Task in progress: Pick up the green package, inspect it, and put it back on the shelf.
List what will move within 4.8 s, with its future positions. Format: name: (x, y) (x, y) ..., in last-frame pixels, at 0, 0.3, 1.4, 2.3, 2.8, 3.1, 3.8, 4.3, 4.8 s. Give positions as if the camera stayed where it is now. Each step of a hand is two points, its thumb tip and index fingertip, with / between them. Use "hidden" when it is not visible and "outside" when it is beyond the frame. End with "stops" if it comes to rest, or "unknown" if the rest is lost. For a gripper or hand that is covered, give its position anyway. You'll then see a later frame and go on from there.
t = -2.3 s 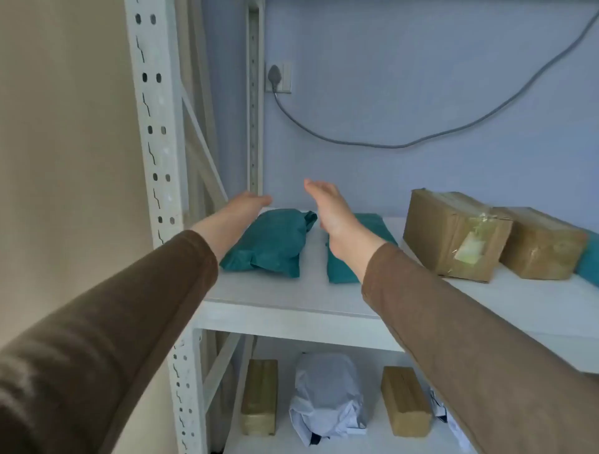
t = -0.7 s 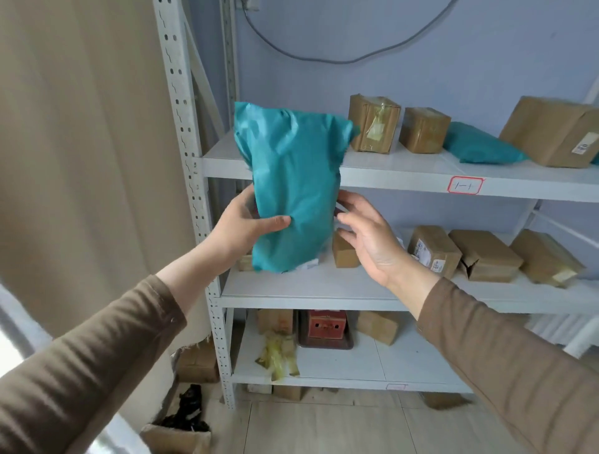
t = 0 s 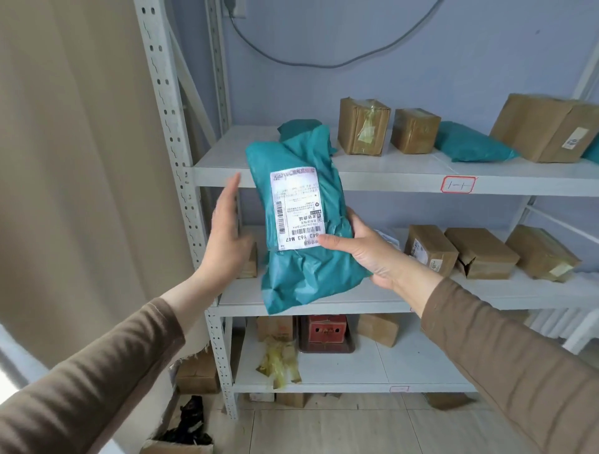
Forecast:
green plastic mailer package: (304, 220) (290, 208) (242, 135) (237, 139) stops
green plastic mailer package: (301, 130) (301, 130) (301, 130) (301, 130) (307, 141) (310, 129) (326, 224) (317, 270) (320, 239)
left hand: (249, 233)/(247, 181) (291, 228)/(299, 227) (234, 140)/(226, 126) (305, 118)/(286, 114) (300, 133)/(288, 136) (300, 123)/(277, 110) (317, 229)/(319, 214) (300, 262)/(318, 239) (271, 240)/(264, 219)
right hand: (317, 242)/(322, 211) (304, 245)/(311, 191) (254, 148)/(256, 132) (314, 112)/(325, 109) (316, 132)/(323, 137) (323, 130)/(338, 116) (363, 241)/(386, 182) (381, 224)/(338, 251) (343, 274)/(349, 235)

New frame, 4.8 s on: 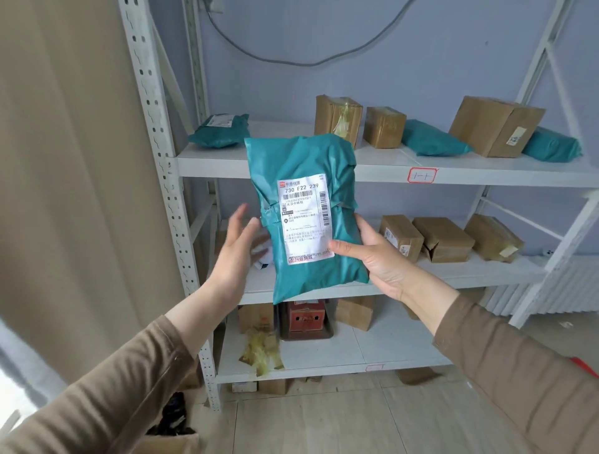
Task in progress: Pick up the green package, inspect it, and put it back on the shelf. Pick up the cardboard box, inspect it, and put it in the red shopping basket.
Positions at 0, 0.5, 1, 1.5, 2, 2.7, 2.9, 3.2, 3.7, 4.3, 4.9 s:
green plastic mailer package: (307, 215) (319, 182) (301, 117) (286, 129) stops
taped cardboard box with shipping label: (338, 119) (338, 119) (338, 119) (338, 119) (338, 119) (342, 120) (351, 113) (391, 118) (445, 214) (436, 232) (444, 251)
left hand: (262, 218)/(253, 202) (308, 218)/(291, 193) (290, 131)/(277, 126) (275, 128)/(272, 126) (306, 105)/(294, 98) (338, 100)/(340, 111) (348, 101)/(348, 107) (387, 129)/(376, 116) (426, 225)/(427, 210) (451, 248)/(428, 238) (414, 251)/(440, 229)
right hand: (328, 245)/(331, 214) (341, 208)/(347, 191) (322, 132)/(328, 130) (310, 139)/(306, 131) (358, 118)/(354, 113) (355, 100)/(348, 112) (365, 106)/(360, 110) (411, 135)/(408, 123) (488, 216)/(464, 221) (463, 235)/(460, 238) (491, 224)/(458, 239)

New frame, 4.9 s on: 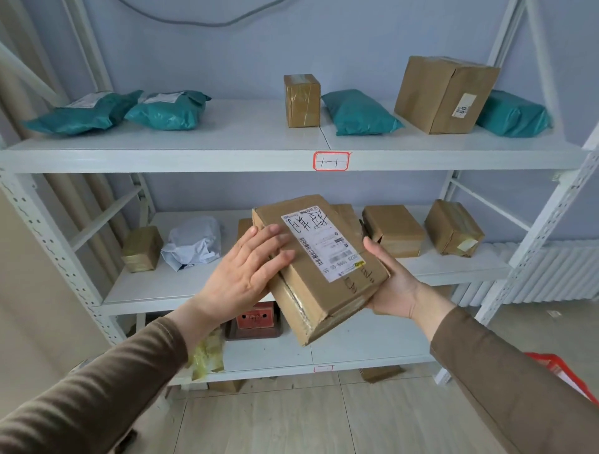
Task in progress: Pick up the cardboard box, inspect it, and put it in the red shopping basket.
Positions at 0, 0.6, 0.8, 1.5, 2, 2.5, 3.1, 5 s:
taped cardboard box with shipping label: (318, 265) (311, 225) (300, 232) (435, 259) (563, 315) outside outside (521, 402)
left hand: (278, 267)/(290, 241) (297, 252)/(290, 225) (280, 248)/(280, 204) (401, 241)/(373, 200) (549, 321)/(552, 302) outside outside (527, 411)/(512, 403)
right hand: (363, 233)/(332, 250) (341, 240)/(335, 217) (352, 219)/(367, 195) (447, 280)/(458, 245) (576, 338)/(582, 329) outside outside (550, 414)/(541, 409)

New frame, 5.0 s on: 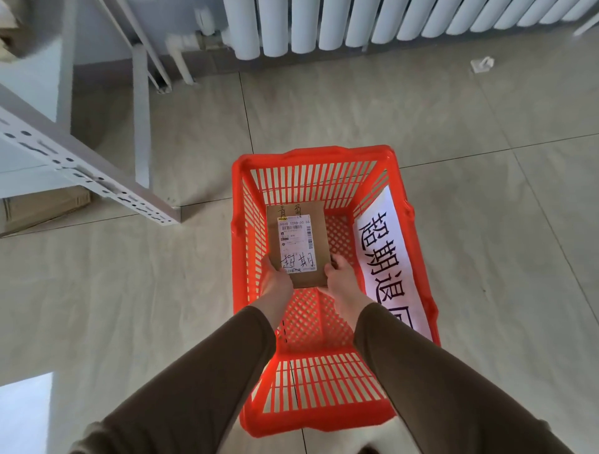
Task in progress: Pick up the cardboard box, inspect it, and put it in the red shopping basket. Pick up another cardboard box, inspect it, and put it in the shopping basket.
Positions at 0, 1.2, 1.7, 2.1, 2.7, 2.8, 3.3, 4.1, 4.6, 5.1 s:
taped cardboard box with shipping label: (299, 244) (283, 258) stops

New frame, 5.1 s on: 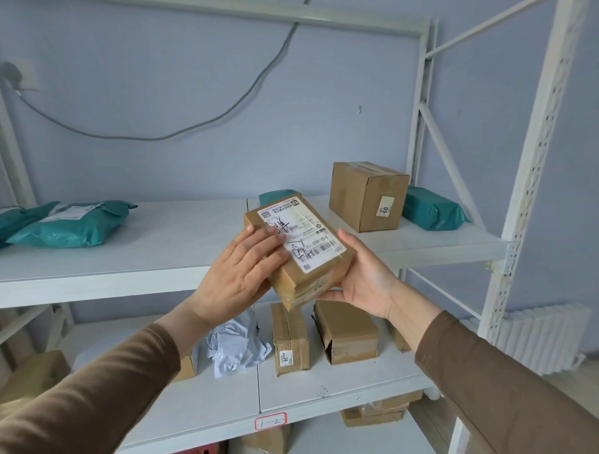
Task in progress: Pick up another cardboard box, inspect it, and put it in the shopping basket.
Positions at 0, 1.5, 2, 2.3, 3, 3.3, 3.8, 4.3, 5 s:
small cardboard box with shipping label: (299, 249) (341, 260) (480, 316) (568, 356) outside outside outside outside outside
left hand: (278, 271)/(284, 241) (341, 289)/(324, 281) (470, 339)/(451, 317) (554, 379)/(532, 355) outside outside outside outside outside
right hand: (338, 230)/(312, 241) (349, 286)/(364, 256) (499, 339)/(508, 330) (596, 385)/outside outside outside outside outside outside

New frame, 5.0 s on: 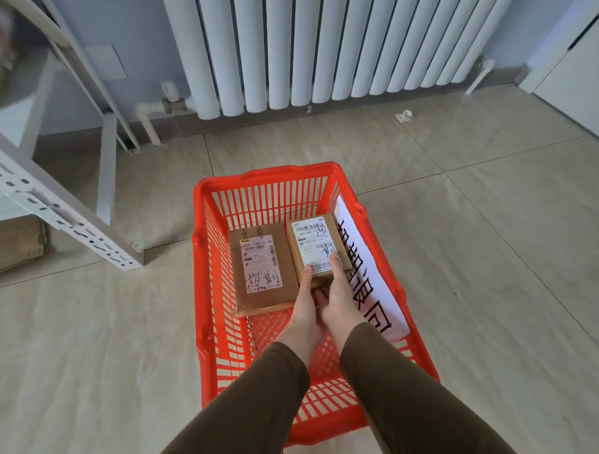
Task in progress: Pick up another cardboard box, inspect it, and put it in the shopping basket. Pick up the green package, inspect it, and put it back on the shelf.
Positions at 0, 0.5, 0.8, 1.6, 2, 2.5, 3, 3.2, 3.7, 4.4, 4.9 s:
small cardboard box with shipping label: (318, 247) (313, 249) (311, 248) (303, 230) (303, 230) (303, 230) hidden hidden hidden hidden hidden
left hand: (314, 264)/(330, 272) (309, 263)/(326, 275) (304, 260)/(323, 280) (296, 254)/(319, 282) unknown
right hand: (330, 257)/(319, 266) (321, 252)/(314, 270) (319, 255)/(314, 273) (315, 233)/(307, 259) unknown

